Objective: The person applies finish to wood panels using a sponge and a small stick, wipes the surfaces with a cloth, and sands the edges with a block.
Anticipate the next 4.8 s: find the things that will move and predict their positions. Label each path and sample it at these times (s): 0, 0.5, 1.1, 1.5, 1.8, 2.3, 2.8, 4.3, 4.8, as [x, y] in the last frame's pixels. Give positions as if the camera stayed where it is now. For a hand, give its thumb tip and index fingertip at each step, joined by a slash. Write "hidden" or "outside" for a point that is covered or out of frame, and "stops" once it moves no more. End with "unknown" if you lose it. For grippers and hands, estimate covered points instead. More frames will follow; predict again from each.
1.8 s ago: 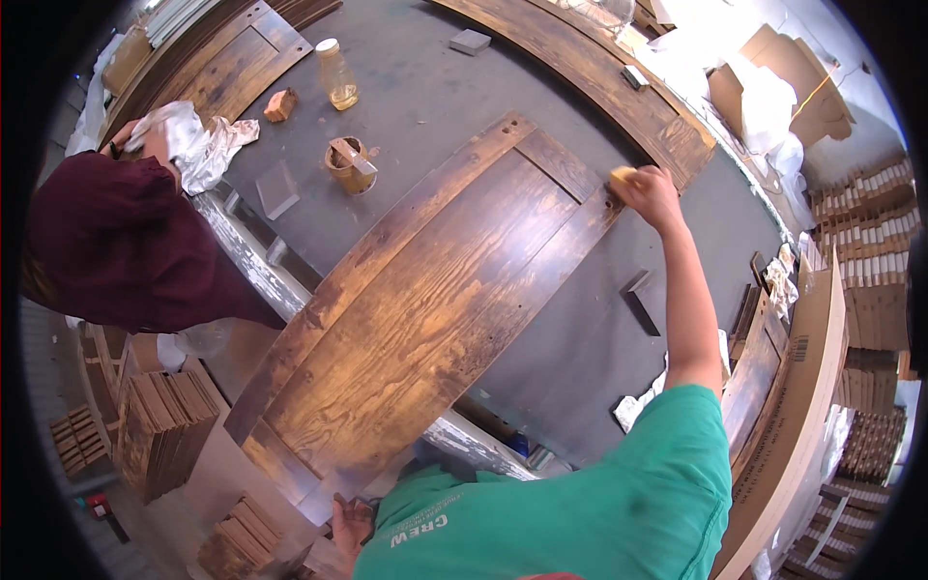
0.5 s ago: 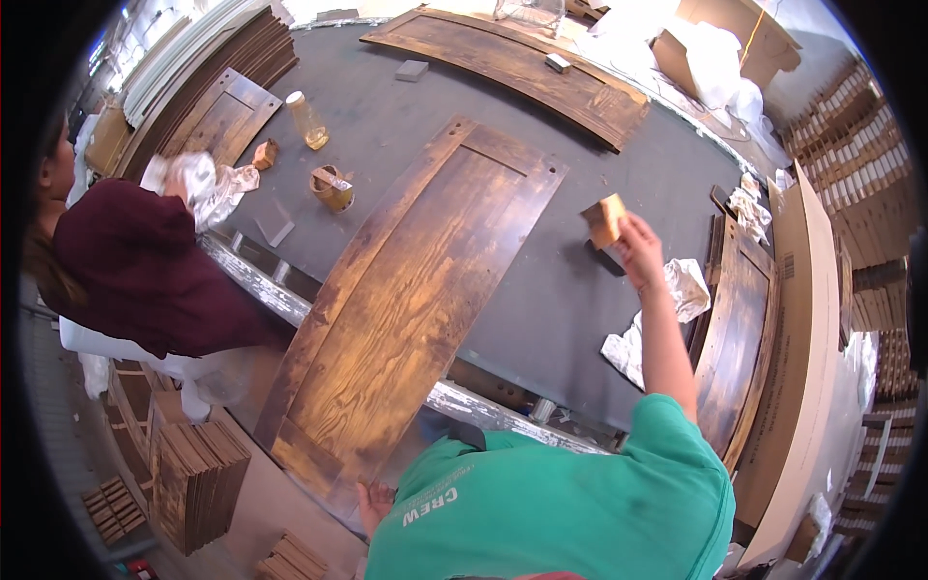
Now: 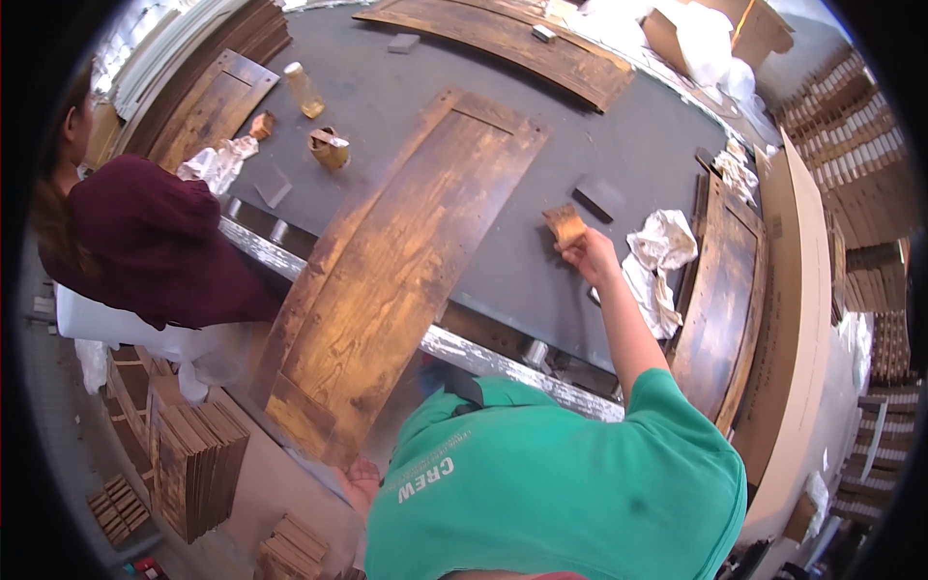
long stained wood panel: [399, 261] [395, 274] [382, 285] [393, 286] [393, 279] [397, 274] [396, 278] [396, 282] [396, 290]
stained yellow sponge: [564, 225] [572, 230] [572, 230] [572, 230] [567, 233] [547, 197] [521, 186] [493, 158] [480, 176]
white wiping cloth: [655, 268] [641, 270] [631, 315] [604, 286] [598, 291] stops
right hand: [581, 225]/[566, 227] [623, 251]/[644, 227] [637, 296]/[637, 285] [614, 226]/[621, 226] [586, 226]/[589, 231] [546, 207]/[559, 190] [535, 197]/[535, 172] [517, 159]/[508, 139] [499, 178]/[494, 157]

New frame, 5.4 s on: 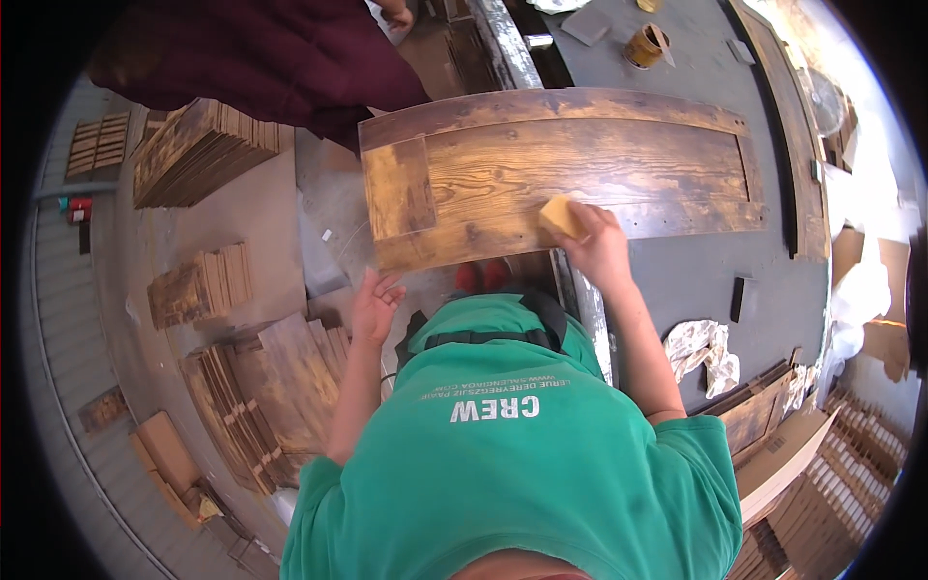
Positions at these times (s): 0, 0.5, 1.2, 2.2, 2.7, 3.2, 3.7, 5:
long stained wood panel: [558, 174] [552, 173] [532, 173] [562, 173] [577, 170] [574, 171] [570, 173] [557, 173]
stained yellow sponge: [561, 217] [599, 205] [435, 230] [715, 300] [724, 286] [721, 284] [725, 293] [725, 293]
white wiping cloth: [702, 352] [702, 352] [702, 352] [702, 352] [702, 352] [702, 352] [693, 355] [684, 170]
left hand: [362, 272]/[385, 274] [362, 269]/[394, 269] [352, 263]/[402, 267] [341, 207]/[376, 213] [358, 162]/[379, 165] [350, 166]/[367, 171] [349, 169]/[365, 175] [340, 146]/[361, 156]
right hand: [567, 229]/[580, 200] [594, 217]/[615, 196] [463, 245]/[455, 215] [721, 301]/[714, 293] [730, 292]/[716, 285] [725, 295]/[719, 296] [663, 346]/[679, 338] [671, 167]/[682, 152]

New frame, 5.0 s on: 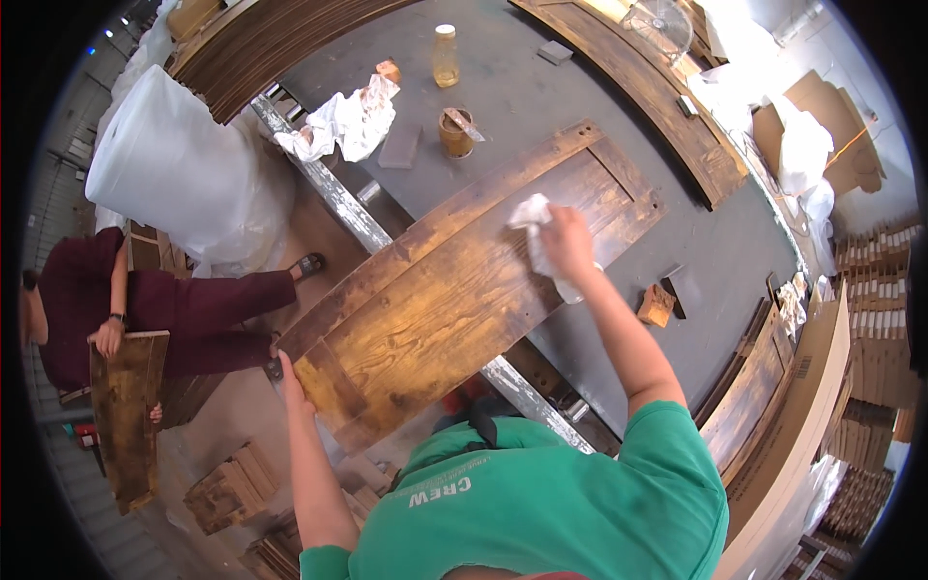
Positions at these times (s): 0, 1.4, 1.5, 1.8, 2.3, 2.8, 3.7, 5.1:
long stained wood panel: [464, 283] [480, 286] [479, 284] [466, 295] [450, 309] [444, 308] [431, 317] [488, 289]
white wiping cloth: [544, 239] [612, 155] [622, 160] [631, 210] [371, 383] [291, 351] [302, 382] [601, 129]
left hand: [279, 354]/[301, 351] [290, 366]/[307, 370] [290, 368]/[307, 371] [306, 384]/[324, 378] [300, 383]/[340, 368] [291, 405]/[340, 373] [296, 405]/[343, 373] [298, 393]/[320, 392]
right hand: [544, 230]/[546, 209] [582, 149]/[592, 135] [596, 150]/[607, 138] [621, 190]/[640, 182] [381, 367]/[363, 346] [298, 359]/[284, 340] [310, 375]/[298, 349] [590, 124]/[591, 126]

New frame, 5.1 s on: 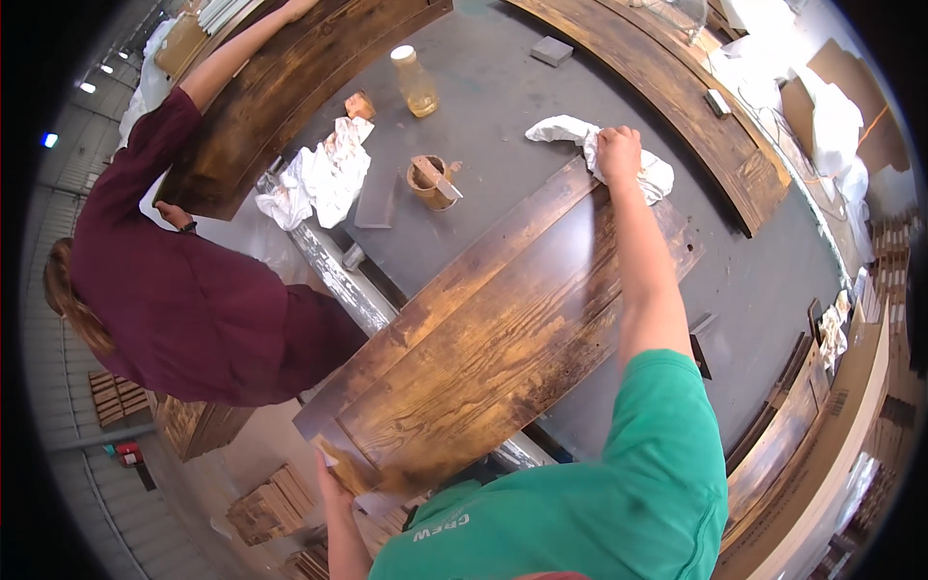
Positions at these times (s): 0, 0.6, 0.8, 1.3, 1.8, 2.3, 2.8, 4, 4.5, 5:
long stained wood panel: [500, 331] [487, 318] [468, 320] [462, 344] [471, 351] [482, 379] [477, 399] [408, 481] stops
white wiping cloth: [609, 152] [519, 493] [628, 500] [681, 530] stops
dark gray sanding block: [705, 345] [705, 345] [705, 345] [705, 345] [705, 345] [705, 345] [705, 345] [477, 409] [478, 381] [515, 430]
left hand: [315, 450]/[337, 446] [288, 411]/[310, 399] [278, 411]/[298, 401] [246, 448]/[263, 438] [249, 471]/[250, 440] [255, 498]/[254, 460] [289, 506]/[255, 489] [392, 475]/[363, 463] stops
right hand: [599, 138]/[600, 140] [551, 438]/[548, 431] [652, 467]/[656, 457] [588, 396]/[593, 380] [624, 346]/[612, 334] [701, 319]/[688, 296] [744, 355]/[740, 338] [449, 494]/[427, 480] [447, 467]/[425, 450] [465, 498]/[449, 489]

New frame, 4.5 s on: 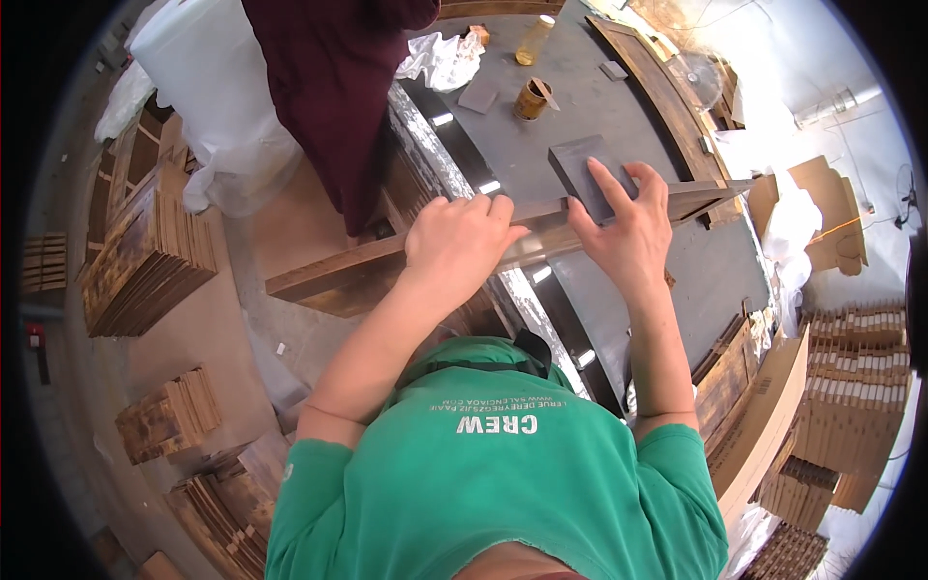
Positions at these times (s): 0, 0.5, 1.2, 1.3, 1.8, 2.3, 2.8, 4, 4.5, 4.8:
long stained wood panel: [522, 239] [526, 232] [542, 228] [539, 227] [539, 228] [538, 226] [538, 227] [541, 235] [549, 225] [551, 220]
dark gray sanding block: [593, 178] [606, 223] [615, 185] [621, 198] [616, 178] [619, 201] [623, 161] [581, 179] [666, 172] [667, 182]
left hand: [521, 232]/[493, 221] [519, 228]/[492, 216] [538, 225]/[510, 210] [538, 225]/[511, 209] [537, 224]/[512, 205] [533, 219]/[509, 200] [535, 222]/[512, 204] [535, 224]/[507, 210] [532, 219]/[501, 206] [524, 226]/[498, 213]
right hand: [584, 211]/[602, 168] [587, 246]/[608, 204] [607, 214]/[622, 178] [615, 217]/[630, 182] [604, 208]/[620, 170] [582, 231]/[618, 200] [614, 191]/[626, 156] [592, 196]/[596, 165] [658, 189]/[675, 166] [656, 202]/[679, 180]

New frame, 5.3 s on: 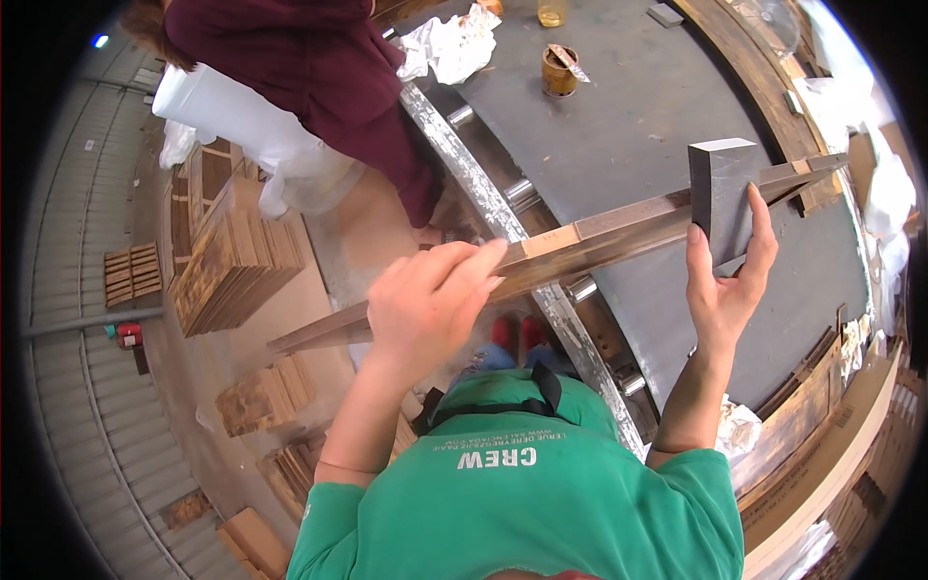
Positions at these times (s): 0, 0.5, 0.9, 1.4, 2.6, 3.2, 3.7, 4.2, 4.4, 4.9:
long stained wood panel: [551, 254] [541, 257] [537, 260] [528, 282] [527, 276] [551, 273] stops
dark gray sanding block: [724, 200] [706, 263] [634, 268] [574, 248] [575, 245] [692, 140] [675, 155] [671, 155] stops
left hand: [485, 281]/[497, 251] [504, 272]/[513, 222] [511, 261]/[502, 236] [520, 273]/[511, 247] [517, 261]/[512, 239] [523, 269]/[513, 242] [516, 256]/[515, 253] [511, 252]/[506, 258] [509, 253]/[499, 258] [509, 237]/[508, 242]
right hand: [697, 231]/[749, 193] [672, 300]/[731, 262] [609, 308]/[659, 260] [562, 279]/[580, 234] [555, 268]/[572, 224] [687, 156]/[711, 124] [666, 168]/[695, 136] stops

